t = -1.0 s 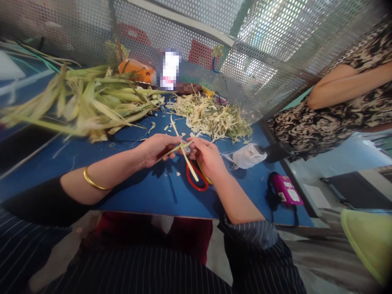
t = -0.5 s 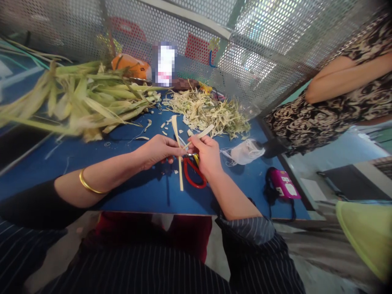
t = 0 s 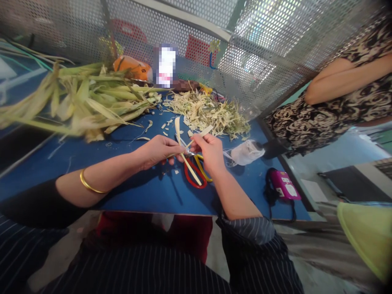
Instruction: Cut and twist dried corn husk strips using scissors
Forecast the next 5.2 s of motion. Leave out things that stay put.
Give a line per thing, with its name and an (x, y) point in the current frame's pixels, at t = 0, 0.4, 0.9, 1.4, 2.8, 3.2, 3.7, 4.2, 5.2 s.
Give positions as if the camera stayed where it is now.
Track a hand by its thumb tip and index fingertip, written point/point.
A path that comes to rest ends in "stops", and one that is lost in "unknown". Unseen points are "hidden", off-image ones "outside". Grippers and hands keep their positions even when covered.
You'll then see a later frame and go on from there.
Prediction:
crossed, woven corn husk strips: (183, 152) (183, 155) (181, 149) (180, 135) (176, 137) (182, 143) (183, 152) (181, 141) (179, 139)
left hand: (188, 150)/(186, 157) (193, 157)/(182, 167) (188, 142)/(185, 155) (182, 135)/(186, 135) (182, 138)/(181, 137) (187, 142)/(187, 143) (190, 152)/(189, 154) (185, 141)/(186, 138) (181, 135)/(184, 139)
right hand: (197, 133)/(194, 137) (182, 145)/(183, 150) (192, 140)/(188, 144) (212, 130)/(210, 126) (180, 147)/(181, 151) (202, 129)/(194, 138) (189, 143)/(188, 145) (189, 143)/(186, 143) (187, 142)/(182, 143)

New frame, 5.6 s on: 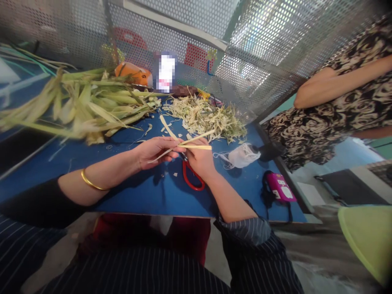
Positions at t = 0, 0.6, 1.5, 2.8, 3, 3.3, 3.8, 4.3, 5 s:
crossed, woven corn husk strips: (180, 145) (180, 145) (177, 144) (180, 143) (176, 138) (173, 137) (184, 148) (178, 141) (183, 148)
left hand: (181, 145)/(185, 143) (182, 142)/(184, 147) (179, 144)/(179, 147) (186, 146)/(185, 143) (180, 139)/(178, 138) (178, 137)/(176, 134) (189, 151)/(189, 149) (182, 142)/(182, 141) (183, 147)/(181, 145)
right hand: (185, 148)/(179, 149) (190, 146)/(185, 146) (182, 154)/(179, 155) (187, 145)/(187, 149) (186, 144)/(186, 146) (181, 154)/(172, 150) (191, 145)/(192, 148) (193, 144)/(191, 142) (186, 148)/(187, 152)

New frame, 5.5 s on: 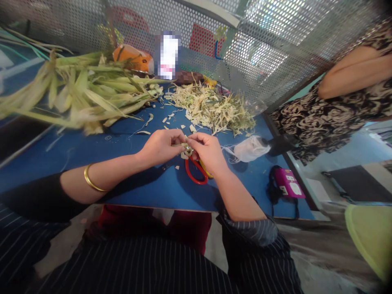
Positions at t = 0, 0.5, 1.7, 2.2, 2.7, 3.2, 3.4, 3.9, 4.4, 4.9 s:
crossed, woven corn husk strips: (187, 149) (190, 155) (185, 142) (182, 132) (178, 133) (180, 132) (178, 132) (181, 144) (183, 148) (184, 152)
left hand: (185, 148)/(185, 148) (190, 160)/(190, 165) (191, 142)/(182, 147) (187, 137)/(182, 138) (184, 133)/(180, 136) (187, 134)/(181, 138) (186, 134)/(179, 137) (189, 139)/(186, 146) (190, 147)/(186, 152) (190, 157)/(184, 164)
right hand: (187, 139)/(187, 143) (196, 132)/(196, 137) (198, 132)/(197, 129) (175, 148)/(175, 149) (171, 159)/(168, 161) (183, 140)/(183, 145) (181, 143)/(182, 148) (191, 131)/(192, 138) (194, 131)/(195, 129) (188, 135)/(189, 143)

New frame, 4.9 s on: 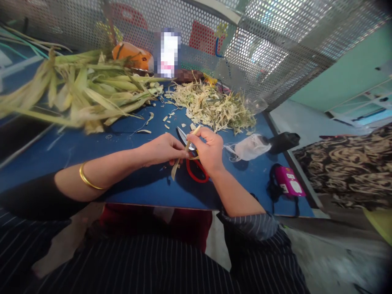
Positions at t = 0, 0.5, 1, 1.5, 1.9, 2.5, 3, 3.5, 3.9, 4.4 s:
crossed, woven corn husk strips: (186, 151) (183, 145) (185, 142) (181, 127) (178, 124) (182, 131) (180, 136) (185, 148) (184, 149) (180, 138)
left hand: (191, 155)/(185, 163) (191, 138)/(189, 146) (190, 137)/(187, 143) (186, 130)/(186, 130) (180, 128)/(181, 126) (184, 127)/(185, 130) (185, 135)/(184, 137) (189, 153)/(190, 157) (191, 151)/(186, 160) (187, 134)/(184, 142)
right hand: (189, 134)/(190, 141) (193, 130)/(192, 136) (198, 127)/(195, 131) (173, 143)/(175, 152) (178, 152)/(182, 158) (193, 138)/(195, 137) (180, 147)/(181, 153) (187, 139)/(189, 145) (191, 134)/(192, 141) (197, 134)/(195, 134)

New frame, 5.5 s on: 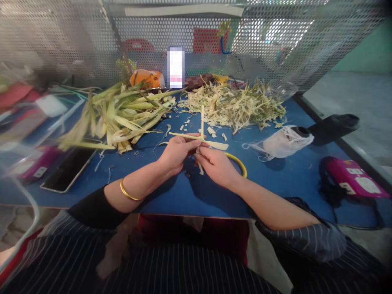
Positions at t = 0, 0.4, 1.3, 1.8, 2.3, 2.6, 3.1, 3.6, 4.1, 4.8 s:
crossed, woven corn husk strips: (202, 140) (200, 138) (205, 151) (203, 154) (206, 155) (202, 150) (203, 147) (199, 138) (200, 142) (201, 138)
left hand: (203, 141)/(205, 138) (204, 138)/(203, 137) (213, 151)/(207, 158) (214, 159)/(207, 167) (213, 157)/(205, 166) (207, 142)/(206, 152) (207, 141)/(203, 153) (202, 137)/(202, 139) (203, 142)/(201, 138) (204, 138)/(204, 134)
right hand: (195, 156)/(199, 166) (205, 147)/(207, 152) (210, 139)/(212, 143) (204, 146)/(205, 149) (209, 139)/(209, 146) (214, 133)/(214, 138) (213, 135)/(211, 147) (211, 143)/(209, 141) (199, 159)/(195, 162) (211, 141)/(209, 136)

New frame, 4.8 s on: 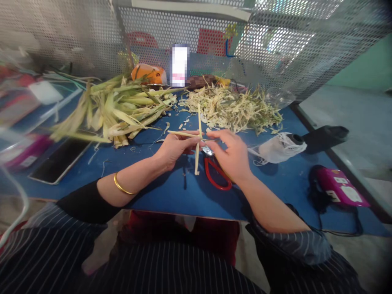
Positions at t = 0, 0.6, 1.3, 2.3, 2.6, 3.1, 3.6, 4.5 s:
crossed, woven corn husk strips: (200, 138) (205, 139) (200, 144) (197, 142) (203, 158) (199, 145) (197, 142) (204, 143)
left hand: (203, 138)/(202, 134) (196, 127)/(199, 137) (203, 149)/(207, 143) (202, 140)/(201, 141) (207, 160)/(203, 168) (199, 144)/(196, 156) (200, 142)/(205, 142) (206, 142)/(208, 141)
right hand: (209, 142)/(208, 137) (214, 138)/(210, 142) (211, 140)/(209, 143) (207, 150)/(208, 156) (207, 142)/(206, 140) (215, 142)/(212, 142) (204, 150)/(200, 153) (209, 142)/(209, 145)

